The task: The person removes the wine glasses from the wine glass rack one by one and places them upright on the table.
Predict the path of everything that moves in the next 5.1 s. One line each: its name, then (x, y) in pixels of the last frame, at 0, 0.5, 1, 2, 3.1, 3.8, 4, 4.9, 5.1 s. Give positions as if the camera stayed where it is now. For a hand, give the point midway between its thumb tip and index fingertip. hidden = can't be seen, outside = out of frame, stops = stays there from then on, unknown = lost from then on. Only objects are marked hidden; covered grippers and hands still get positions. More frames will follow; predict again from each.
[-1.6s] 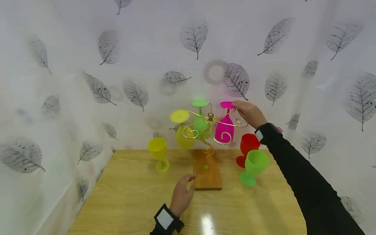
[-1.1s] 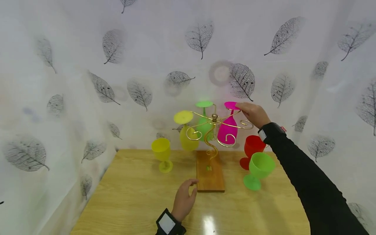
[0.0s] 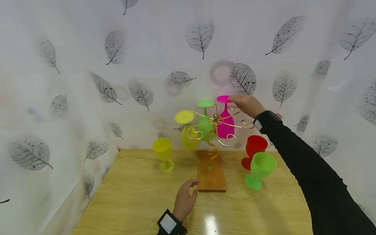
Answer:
pink plastic wine glass: (226, 119) (235, 119) (252, 129) (256, 156) (229, 169) (221, 172) (218, 172) (202, 175) (195, 175)
left hand: (198, 186) (198, 187) (201, 189) (211, 185) (226, 174) (226, 175) (222, 173) (203, 175) (195, 174)
right hand: (232, 102) (243, 103) (263, 111) (268, 139) unknown

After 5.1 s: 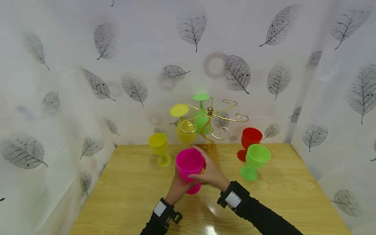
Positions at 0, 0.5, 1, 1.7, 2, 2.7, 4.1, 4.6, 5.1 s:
pink plastic wine glass: (190, 169) (176, 168) (159, 167) (149, 165) (151, 165) (153, 166) stops
left hand: (191, 168) (175, 163) (158, 161) (148, 159) (150, 160) (150, 163) (178, 139) (179, 113) (182, 113)
right hand: (189, 161) (174, 160) (158, 160) (177, 167) (191, 170) (203, 173) (221, 167) (224, 171) (228, 173)

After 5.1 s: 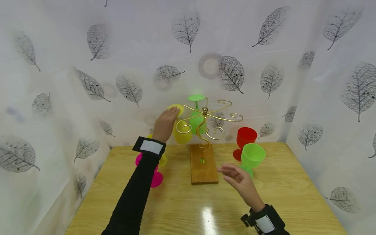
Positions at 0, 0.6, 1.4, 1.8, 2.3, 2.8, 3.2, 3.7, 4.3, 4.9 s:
yellow plastic wine glass: (182, 127) (183, 128) (181, 124) (183, 124) (186, 124) (186, 128) (186, 131) (189, 134) (192, 138) (183, 151)
left hand: (177, 113) (176, 112) (176, 108) (179, 106) (181, 107) (182, 112) (183, 115) (183, 118) (185, 121) (180, 137)

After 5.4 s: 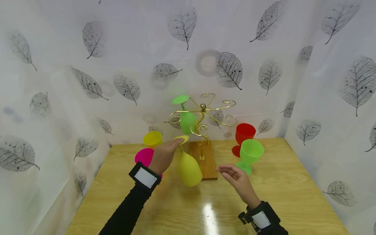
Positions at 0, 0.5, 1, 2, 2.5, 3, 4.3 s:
yellow plastic wine glass: (188, 164) (200, 177) (204, 169) (210, 170) (211, 171) (218, 172) (257, 178)
left hand: (180, 143) (185, 153) (188, 163) (202, 177) (205, 178) (202, 172) (205, 185)
right hand: (221, 171) (224, 170) (223, 167) (211, 168) (207, 172) (214, 171) (255, 176)

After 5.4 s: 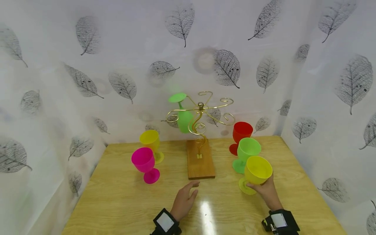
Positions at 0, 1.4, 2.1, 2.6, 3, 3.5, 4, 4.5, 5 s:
green plastic wine glass: (184, 115) (184, 115) (184, 118) (184, 118) (182, 119) (186, 117) (191, 116) (183, 117) (173, 127)
left hand: (198, 186) (155, 106) (178, 105) (178, 103) (176, 101) (179, 98) (182, 97) (177, 99) (159, 104)
right hand: (255, 172) (217, 186) (195, 178) (181, 165) (181, 158) (185, 159) (187, 158) stops

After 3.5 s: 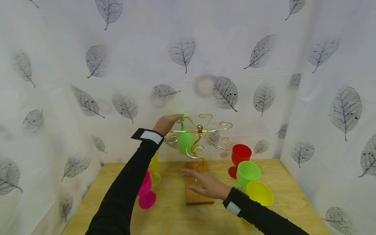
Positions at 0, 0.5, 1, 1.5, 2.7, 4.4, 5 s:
green plastic wine glass: (186, 136) (190, 136) (182, 137) (172, 147) (193, 174) (198, 180) (192, 181)
left hand: (179, 118) (182, 117) (177, 119) (160, 123) (177, 168) unknown
right hand: (183, 180) (186, 179) (187, 181) (188, 179) (198, 173) (196, 173) (192, 176)

